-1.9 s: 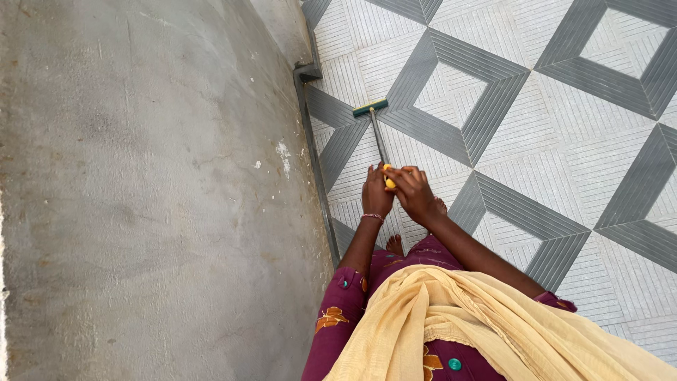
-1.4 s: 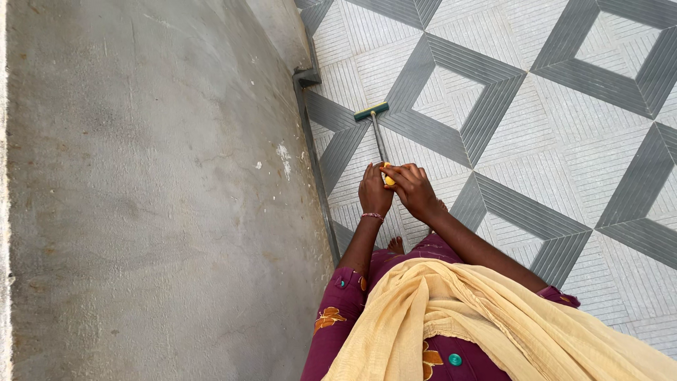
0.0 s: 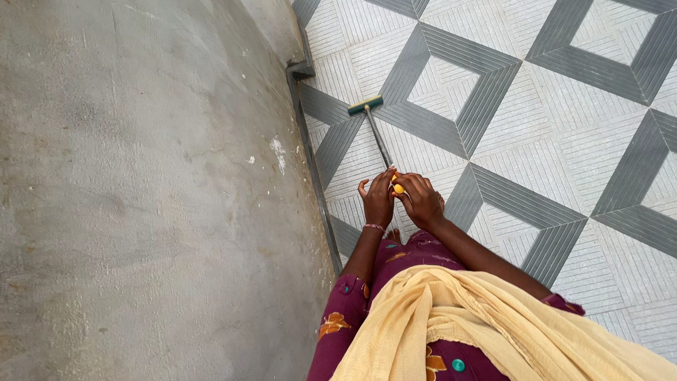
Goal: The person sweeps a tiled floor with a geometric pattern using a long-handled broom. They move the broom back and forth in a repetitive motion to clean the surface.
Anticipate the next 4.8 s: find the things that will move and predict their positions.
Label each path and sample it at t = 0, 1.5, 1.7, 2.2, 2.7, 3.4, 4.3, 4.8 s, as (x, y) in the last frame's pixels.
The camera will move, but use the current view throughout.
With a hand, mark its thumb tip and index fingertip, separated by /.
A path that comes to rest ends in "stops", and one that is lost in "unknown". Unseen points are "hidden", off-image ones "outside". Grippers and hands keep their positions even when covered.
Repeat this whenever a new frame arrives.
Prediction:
long-handled broom with green head and yellow grip: (381, 143) (384, 162) (382, 159) (382, 161) (381, 169) (381, 169) (378, 165) (380, 176)
left hand: (393, 187)/(393, 170) (401, 203)/(400, 184) (403, 206)/(401, 185) (401, 204)/(402, 184) (398, 215)/(398, 193) (395, 217)/(396, 195) (393, 220)/(395, 197) (391, 226)/(390, 202)
right hand: (395, 194)/(396, 179) (406, 210)/(403, 192) (407, 213)/(403, 196) (405, 212)/(404, 196) (401, 222)/(401, 206) (398, 227)/(395, 208) (396, 229)/(393, 210) (394, 234)/(391, 215)

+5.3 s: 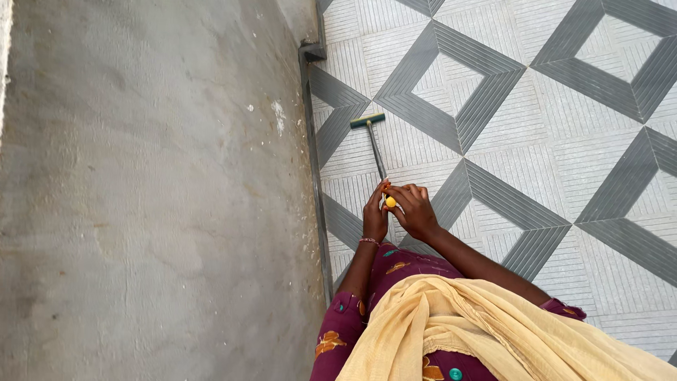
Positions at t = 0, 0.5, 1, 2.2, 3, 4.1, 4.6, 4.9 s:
long-handled broom with green head and yellow grip: (378, 157) (382, 160) (388, 165) (386, 164) (383, 175) (386, 179) (382, 171) (382, 171)
left hand: (388, 202)/(386, 180) (392, 208)/(389, 183) (398, 208)/(394, 189) (414, 187)/(405, 194) (406, 192)/(402, 202) stops
right hand: (388, 209)/(387, 189) (393, 211)/(390, 193) (397, 211)/(395, 197) (387, 200)/(386, 197) (388, 204)/(386, 204) stops

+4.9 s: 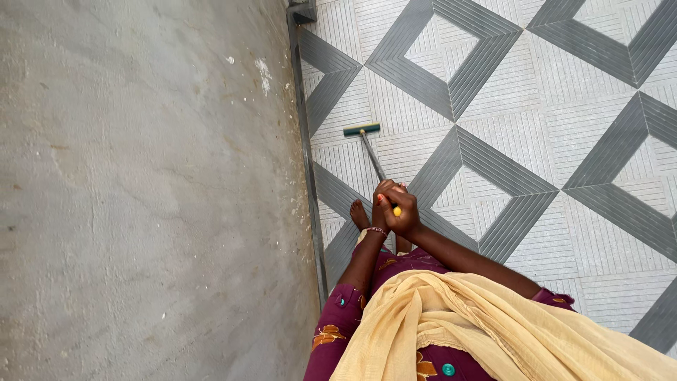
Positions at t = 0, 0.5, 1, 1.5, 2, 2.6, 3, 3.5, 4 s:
long-handled broom with green head and yellow grip: (377, 165) (375, 161) (374, 163) (372, 157) (379, 143) (384, 142) (387, 124) (392, 115) (390, 106)
left hand: (402, 190)/(394, 195) (397, 190)/(393, 192) (395, 189)/(392, 192) (393, 192)/(388, 179) (376, 197)/(375, 195) (375, 200)/(372, 198) (379, 182)/(375, 178) (395, 163)/(396, 139) (397, 146)/(398, 125)
right hand: (380, 198)/(379, 199) (376, 194)/(376, 194) (374, 197)/(373, 198) (377, 212)/(379, 191) (387, 203)/(391, 186) (401, 208)/(394, 187) (403, 192)/(392, 168) (400, 175)/(398, 151) (398, 150)/(400, 132)

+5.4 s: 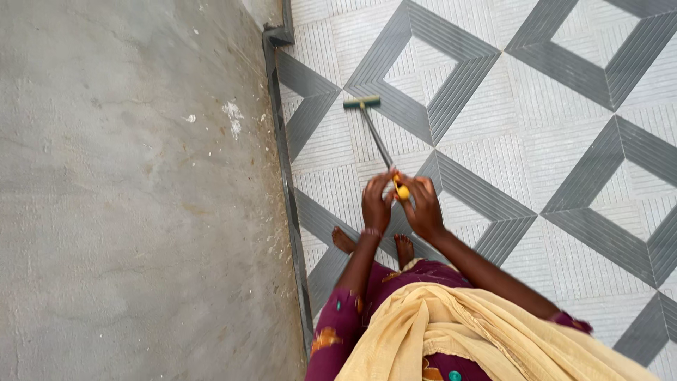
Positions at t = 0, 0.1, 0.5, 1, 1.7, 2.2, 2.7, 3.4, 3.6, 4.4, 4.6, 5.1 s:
long-handled broom with green head and yellow grip: (381, 145) (382, 162) (381, 157) (388, 162) (382, 154) (380, 152) (385, 157) (382, 175) (389, 193) (385, 199) stops
left hand: (397, 195)/(395, 177) (397, 204)/(394, 187) (396, 202)/(393, 184) (395, 202)/(390, 188) (397, 206)/(389, 188) (399, 182)/(399, 171) (401, 190)/(402, 181) (403, 201)/(402, 197) (405, 214)/(404, 210) (399, 222)/(405, 225) (396, 229)/(403, 228) (399, 235)/(402, 222)
right hand: (397, 199)/(398, 181) (397, 210)/(398, 194) (395, 207)/(396, 191) (393, 204)/(397, 194) (389, 193)/(389, 194) (392, 181)/(393, 184) (396, 188)/(398, 195) (394, 204)/(397, 210) (395, 221)/(399, 228) (387, 244)/(392, 248) (385, 247)/(390, 251) (381, 253)/(385, 253)

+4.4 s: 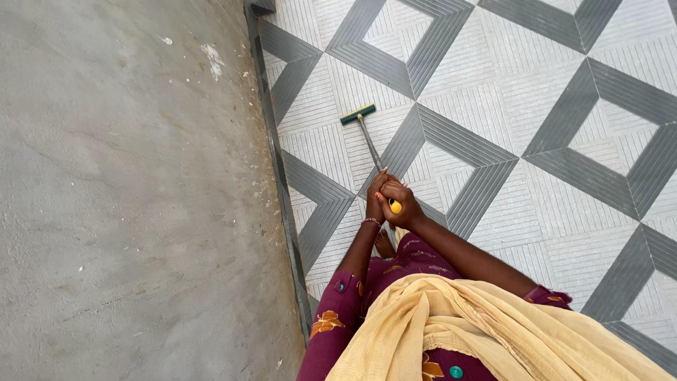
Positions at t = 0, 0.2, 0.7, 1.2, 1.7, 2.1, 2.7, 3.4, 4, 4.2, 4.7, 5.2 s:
long-handled broom with green head and yellow grip: (376, 156) (375, 162) (377, 160) (385, 159) (396, 161) (395, 159) (384, 144) (386, 152) (385, 150) (391, 153) (389, 146) (386, 133)
left hand: (390, 180)/(397, 183) (388, 186)/(394, 186) (391, 192)/(394, 180) (398, 192)/(401, 180) (411, 194)/(407, 176) (410, 188)/(404, 171) (402, 181)/(399, 168) (402, 182)/(397, 165) (383, 187)/(375, 173) (380, 182)/(368, 175) (400, 181)/(396, 160) (397, 168)/(397, 154)
right hand: (378, 197)/(384, 201) (377, 200)/(382, 203) (373, 206)/(377, 206) (384, 201)/(387, 201) (394, 194)/(396, 194) (395, 189)/(396, 189) (385, 190)/(390, 185) (384, 201)/(393, 193) (383, 193)/(389, 184) (391, 189)/(396, 184) (391, 180)/(396, 174) (386, 177)/(394, 172)

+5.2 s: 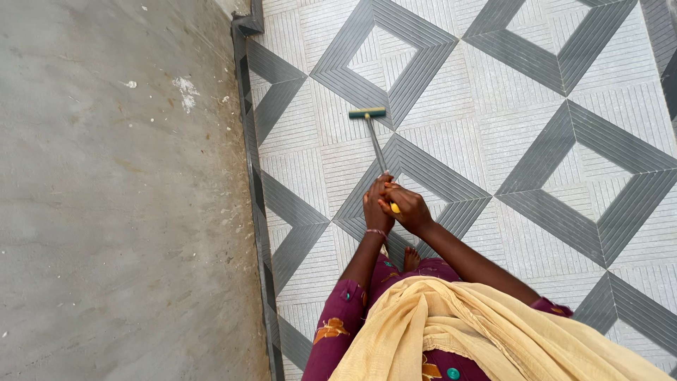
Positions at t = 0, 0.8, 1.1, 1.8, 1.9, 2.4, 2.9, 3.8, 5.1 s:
long-handled broom with green head and yellow grip: (381, 157) (377, 177) (376, 166) (376, 159) (376, 153) (370, 138) (378, 136) (375, 128) (369, 139)
left hand: (392, 190)/(391, 177) (388, 204)/(385, 189) (388, 204)/(389, 194) (386, 197)/(387, 182) (385, 194)/(387, 177) (377, 184)/(380, 168) (382, 179)/(383, 168) (383, 173)/(384, 155) (380, 184)/(379, 169)
right hand: (379, 202)/(387, 197) (371, 214)/(376, 205) (369, 216)/(377, 207) (374, 208)/(380, 195) (374, 209)/(381, 197) (364, 194)/(373, 180) (367, 193)/(379, 180) (371, 188)/(381, 174) (374, 200)/(378, 182)

